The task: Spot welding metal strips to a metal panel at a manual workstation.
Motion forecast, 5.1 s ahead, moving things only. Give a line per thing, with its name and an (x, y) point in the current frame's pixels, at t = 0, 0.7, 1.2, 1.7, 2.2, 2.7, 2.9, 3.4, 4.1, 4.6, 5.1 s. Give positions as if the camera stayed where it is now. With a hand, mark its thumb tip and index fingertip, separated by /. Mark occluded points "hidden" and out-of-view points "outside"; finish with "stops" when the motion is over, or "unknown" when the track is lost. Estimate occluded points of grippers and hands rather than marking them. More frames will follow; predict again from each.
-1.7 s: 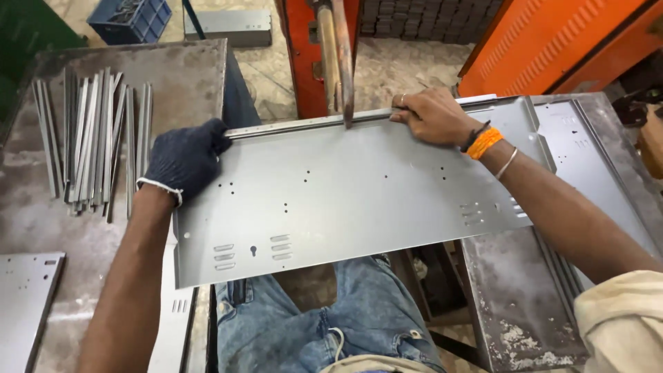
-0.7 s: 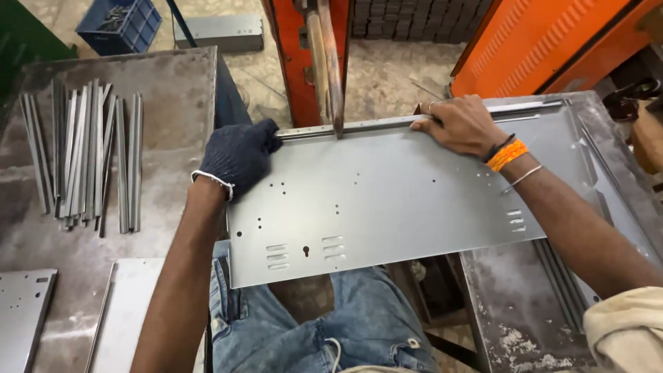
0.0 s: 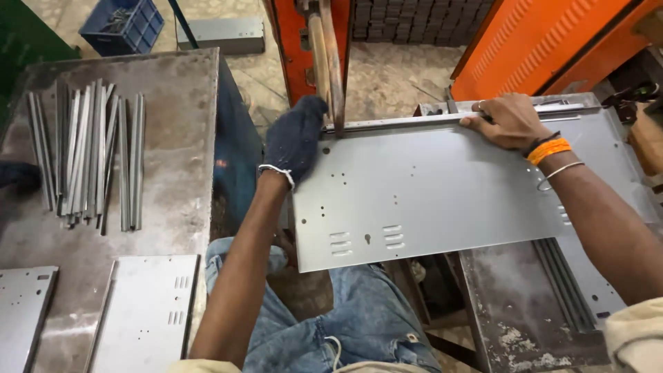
grey perforated metal panel: (461, 189) (388, 193) (313, 200) (270, 218) (259, 228) (191, 226) (194, 227) (219, 262) (277, 297) outside (164, 305)
long metal guide bar: (451, 119) (390, 123) (319, 128) (290, 136) (289, 148) (223, 143) (222, 143) (244, 178) (299, 227) (379, 198) (294, 228)
thin metal strip: (451, 124) (390, 128) (319, 134) (300, 140) (297, 151) (236, 147) (237, 147) (254, 180) (299, 232) hidden hidden
left hand: (315, 108)/(320, 110) (269, 140)/(261, 139) (221, 142)/(204, 126) (300, 142)/(272, 146) (291, 149)/(259, 160) (234, 151)/(204, 159) (228, 155)/(199, 163) (248, 187)/(219, 195) (296, 244)/(277, 233) (155, 280)/(152, 282) (54, 339)/(55, 340)
right hand: (462, 120)/(496, 123) (405, 130)/(421, 119) (367, 134)/(382, 132) (358, 136)/(361, 126) (362, 138)/(377, 137) (362, 129)/(363, 122) (369, 127)/(365, 125) (376, 149)/(381, 146) (331, 228)/(336, 207) (410, 212)/(417, 206) (337, 235)/(343, 228)

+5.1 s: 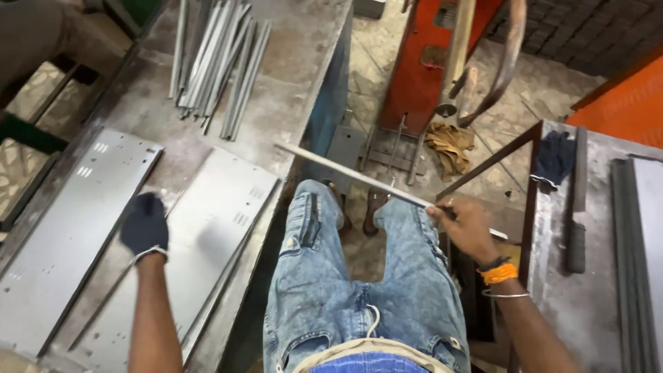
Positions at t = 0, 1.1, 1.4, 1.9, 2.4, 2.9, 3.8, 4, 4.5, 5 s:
grey perforated metal panel: (651, 249) (651, 249) outside (641, 266) (601, 238) (556, 214) (462, 133) (453, 131) (454, 131) (454, 126)
long metal guide bar: (388, 190) (635, 289) outside outside (600, 226) outside outside (558, 107) (511, 65) (485, 59)
left hand: (164, 198)/(162, 199) (550, 243)/(549, 245) (555, 242)/(552, 246) (648, 283)/(623, 261) (627, 279)/(607, 241) (524, 212)/(550, 174) (399, 46)/(383, 46) (406, 24)/(408, 21) (383, 37)/(382, 23) (342, 0)/outside
right hand: (431, 212)/(436, 209) (644, 277)/(644, 274) outside outside (614, 197)/(618, 215) outside/(662, 211) (650, 134)/(662, 126) (552, 114)/(559, 104) (519, 68)/(533, 73) (520, 75)/(523, 72)

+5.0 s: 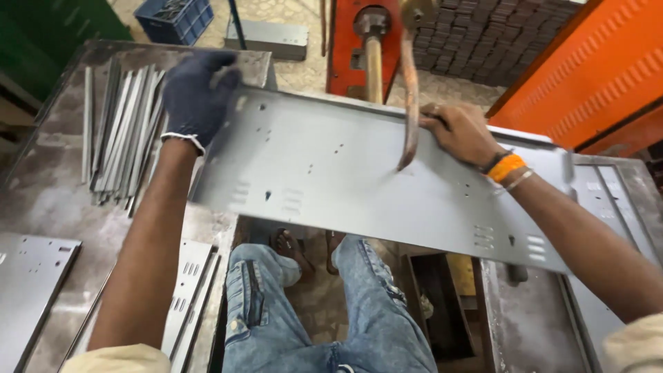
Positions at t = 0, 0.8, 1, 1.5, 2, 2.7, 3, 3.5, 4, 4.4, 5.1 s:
grey perforated metal panel: (378, 171) (385, 176) (387, 169) (375, 169) (376, 173) (388, 175) (394, 182) (390, 178) (387, 178) stops
long metal guide bar: (388, 110) (430, 119) (435, 118) (402, 109) (393, 109) (402, 109) (396, 108) (393, 110) stops
thin metal strip: hidden (190, 145) (199, 149) (199, 128) (191, 169) (270, 154) (384, 128) (390, 119) stops
left hand: (241, 78)/(238, 67) (199, 210)/(189, 213) (210, 207)/(203, 211) (223, 217)/(216, 222) (192, 231)/(198, 235) (139, 188)/(138, 179) (272, 140)/(264, 137) (253, 111)/(253, 107) (249, 116)/(261, 107) (255, 112)/(263, 98) (265, 120)/(263, 116)
right hand: (421, 121)/(423, 116) (429, 124)/(432, 115) (431, 121)/(434, 113) (416, 115)/(416, 108) (408, 113)/(415, 114) (407, 107)/(403, 100) (408, 109)/(408, 104) (414, 115)/(416, 111) (417, 115)/(428, 117) (400, 120)/(428, 125) (417, 118)/(433, 120)

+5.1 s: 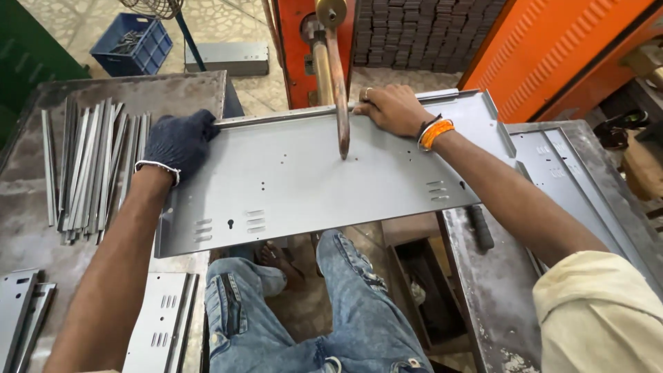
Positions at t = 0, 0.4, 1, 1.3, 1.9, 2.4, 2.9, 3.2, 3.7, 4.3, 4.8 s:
grey perforated metal panel: (337, 174) (353, 212) (365, 211) (408, 208) (421, 206) (459, 192) (437, 202) (342, 218) (281, 229) (286, 231) (252, 237)
long metal guide bar: (331, 109) (355, 141) (363, 141) (401, 139) (420, 138) (442, 127) (426, 135) (343, 146) (294, 154) (316, 151) (287, 154)
thin metal strip: (331, 115) (355, 147) (364, 147) (401, 145) (415, 143) (440, 133) (421, 141) (343, 152) (299, 160) (325, 156) (295, 159)
left hand: (211, 131)/(209, 128) (224, 172)/(224, 164) (236, 167)/(236, 159) (280, 158)/(279, 154) (291, 155)/(295, 147) (313, 114)/(316, 104) (310, 145)/(302, 137) (222, 173)/(211, 166) (295, 163)/(283, 151) (315, 164)/(306, 161) (287, 165)/(274, 166)
right hand: (356, 108)/(373, 108) (376, 145)/(390, 145) (385, 146)/(398, 141) (413, 141)/(449, 144) (428, 141)/(449, 139) (453, 131)/(484, 135) (428, 136)/(454, 132) (406, 144)/(416, 136) (362, 150)/(378, 155) (365, 150)/(378, 151) (367, 150)/(374, 143)

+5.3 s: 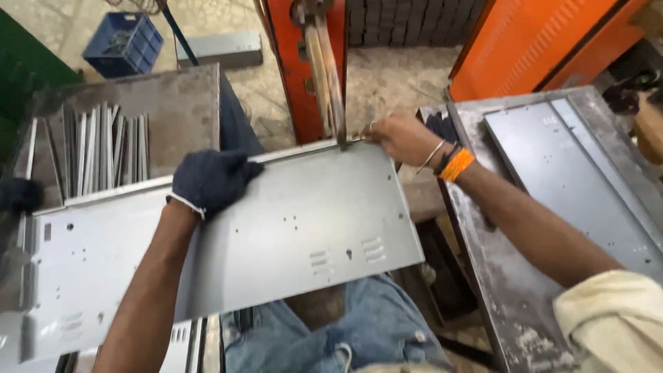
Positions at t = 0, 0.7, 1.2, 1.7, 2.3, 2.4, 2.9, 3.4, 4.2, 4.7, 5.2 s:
grey perforated metal panel: (223, 247) (258, 282) (273, 278) (188, 324) outside outside outside outside outside hidden hidden
grey perforated metal panel: (565, 176) (565, 176) (565, 176) (565, 176) (565, 176) (565, 176) (565, 176) (565, 176) outside outside outside
long metal guide bar: (259, 159) (308, 203) (313, 212) (404, 191) (309, 242) (310, 245) (410, 229) (565, 203) (534, 163) (555, 161) (515, 157)
left hand: (257, 160)/(241, 163) (302, 214)/(279, 217) (297, 227)/(287, 218) (165, 267)/(160, 276) (158, 312)/(152, 300) (220, 273)/(224, 263) (397, 225)/(402, 228) (442, 200)/(444, 205) (503, 190)/(501, 190) (488, 198)/(472, 183) (532, 217)/(519, 208)
right hand: (377, 131)/(367, 130) (350, 205)/(343, 180) (340, 215)/(342, 204) (440, 205)/(445, 196) (358, 241)/(361, 235) (359, 243)/(363, 238) (415, 239)/(423, 226) (539, 178)/(549, 179) (528, 169)/(535, 164) (554, 161)/(560, 156) (512, 164)/(518, 165)

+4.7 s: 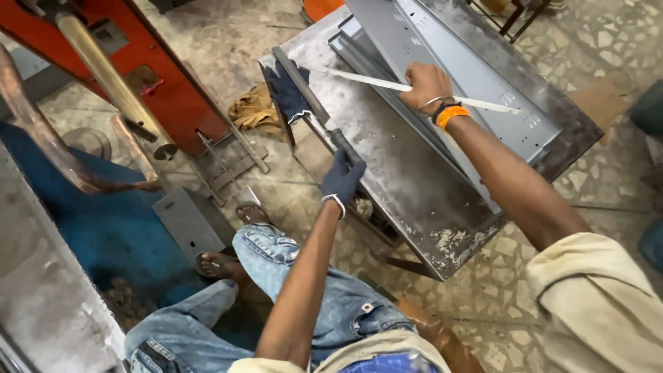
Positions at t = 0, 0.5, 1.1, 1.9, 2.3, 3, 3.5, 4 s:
grey perforated metal panel: (451, 88) (391, 146) (335, 166) (240, 220) (163, 266) (138, 244) (148, 229) (138, 227)
long metal guide bar: (409, 89) (365, 111) (375, 68) (283, 72) (205, 124) (181, 146) (103, 143) (125, 130)
left hand: (364, 161)/(347, 149) (407, 165)/(397, 155) (307, 219)/(301, 185) (188, 288)/(186, 250) (103, 337)/(107, 295) outside outside outside
right hand: (408, 90)/(412, 82) (365, 121)/(372, 118) (392, 125)/(382, 114) (293, 154)/(291, 144) (223, 192)/(225, 185) (191, 150)/(204, 130) (120, 130)/(138, 121) (135, 131)/(145, 116)

